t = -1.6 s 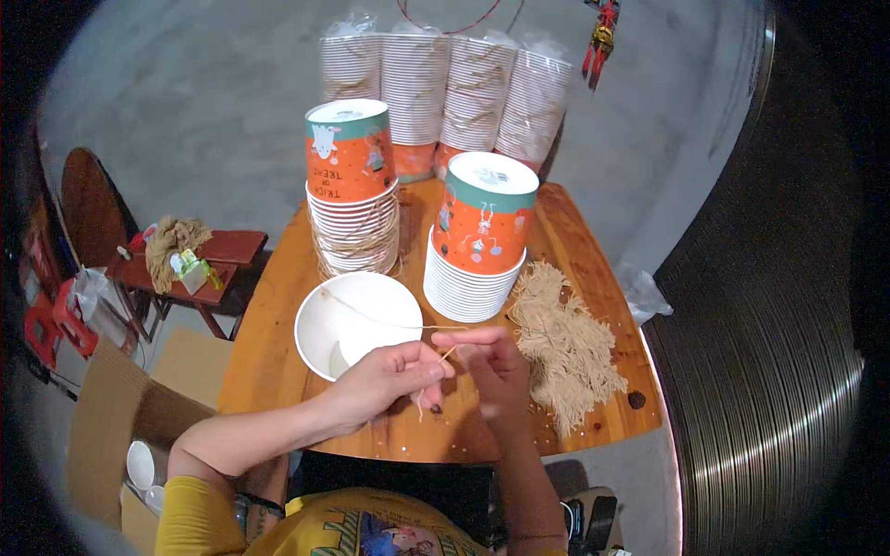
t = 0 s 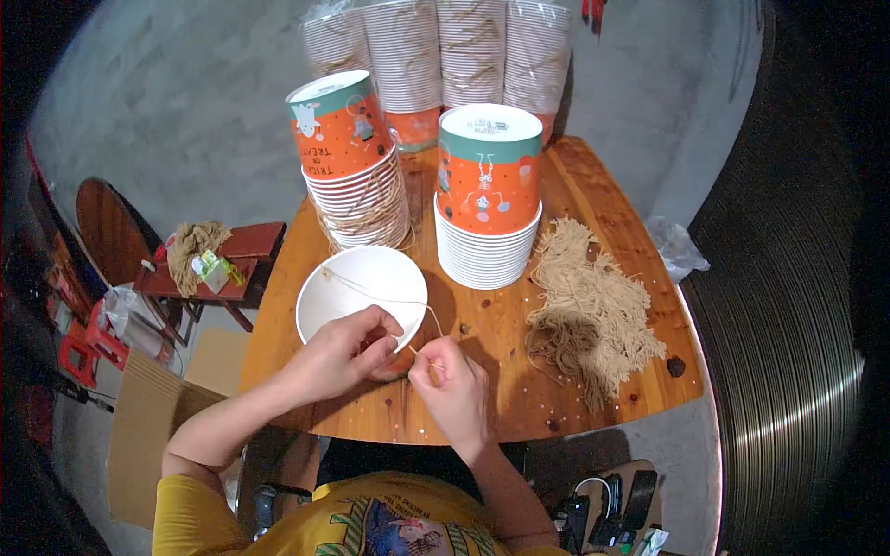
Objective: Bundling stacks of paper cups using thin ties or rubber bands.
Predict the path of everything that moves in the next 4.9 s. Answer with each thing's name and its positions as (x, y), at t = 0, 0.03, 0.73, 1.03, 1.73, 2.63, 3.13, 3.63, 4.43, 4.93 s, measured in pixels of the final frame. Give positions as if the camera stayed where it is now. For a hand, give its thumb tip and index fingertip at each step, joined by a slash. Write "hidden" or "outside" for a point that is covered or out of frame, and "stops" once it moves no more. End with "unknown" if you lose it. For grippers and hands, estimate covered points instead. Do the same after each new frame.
piece of jute twine: (414, 303) (414, 303) (407, 303) (418, 308) (411, 302) (427, 307) (431, 312) (419, 316) (417, 304) (424, 307)
left hand: (390, 343)/(389, 334) (391, 342)/(389, 333) (396, 340)/(399, 336) (394, 319)/(393, 318) (416, 330)/(420, 325) (425, 329)/(429, 333) (419, 332)/(430, 326) (413, 342)/(424, 315) (414, 349)/(431, 341) (418, 353)/(430, 347)
right hand: (419, 360)/(430, 357) (417, 361)/(429, 357) (410, 351)/(422, 348) (423, 339)/(430, 329) (426, 326)/(425, 316) (433, 343)/(436, 337) (439, 348)/(431, 341) (426, 341)/(428, 332) (429, 335)/(433, 330) (435, 340)/(439, 336)

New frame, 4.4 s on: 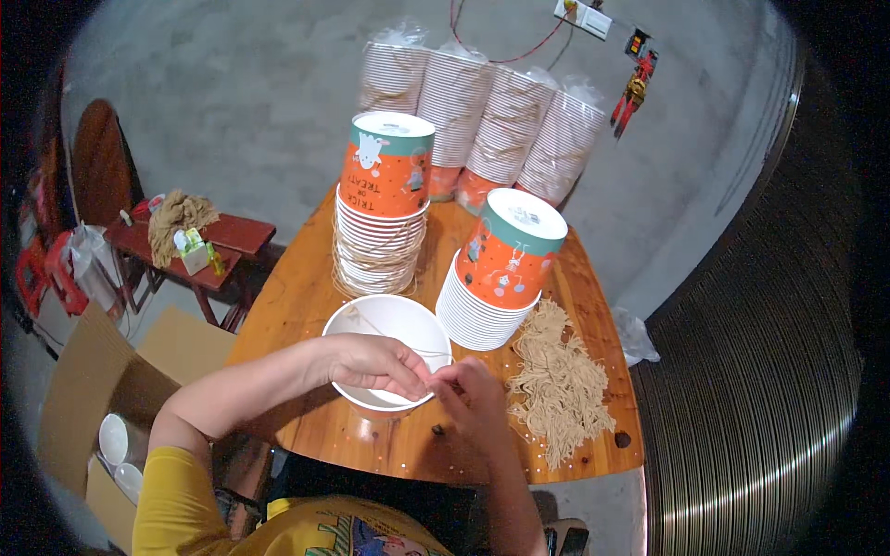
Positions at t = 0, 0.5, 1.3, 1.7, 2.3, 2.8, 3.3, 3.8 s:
piece of jute twine: (428, 353) (435, 358) (434, 355) (429, 357) (424, 352) (413, 335) stops
left hand: (418, 393)/(431, 387) (420, 397)/(429, 393) (416, 383)/(420, 381) (407, 386)/(414, 382) (406, 387)/(414, 380) (406, 382)/(417, 377) (403, 376)/(410, 365) (413, 376)/(420, 368)

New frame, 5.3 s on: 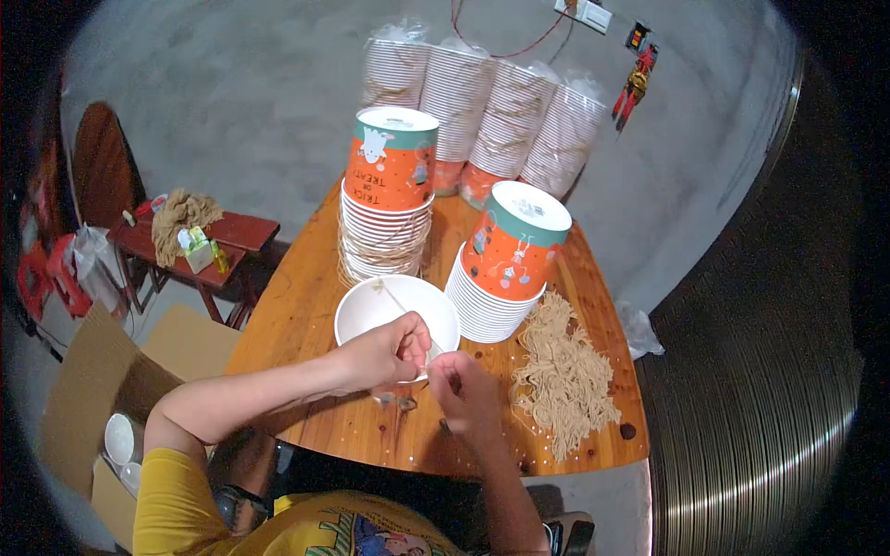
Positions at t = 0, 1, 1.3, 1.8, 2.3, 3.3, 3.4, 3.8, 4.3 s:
orange paper bucket with white interior: (396, 331) (395, 338) (395, 337) (389, 328) (389, 327) (396, 332) (401, 330) (403, 339) (395, 356)
piece of jute twine: (427, 339) (424, 341) (425, 341) (429, 350) (431, 344) (437, 341) (438, 340) (410, 332) (413, 349)
left hand: (417, 374)/(425, 351) (418, 371)/(423, 345) (419, 371)/(423, 346) (424, 366)/(432, 351) (427, 368)/(420, 367) (407, 392)/(399, 377) (397, 387)/(393, 373) (408, 385)/(405, 378) (386, 394)/(377, 389)
right hand: (432, 372)/(435, 372) (432, 380)/(435, 366) (432, 378)/(436, 365) (435, 370)/(438, 371) (440, 366)/(439, 368) (460, 363)/(457, 355) (449, 367)/(447, 355) (416, 359)/(416, 345) (429, 343)/(425, 341)

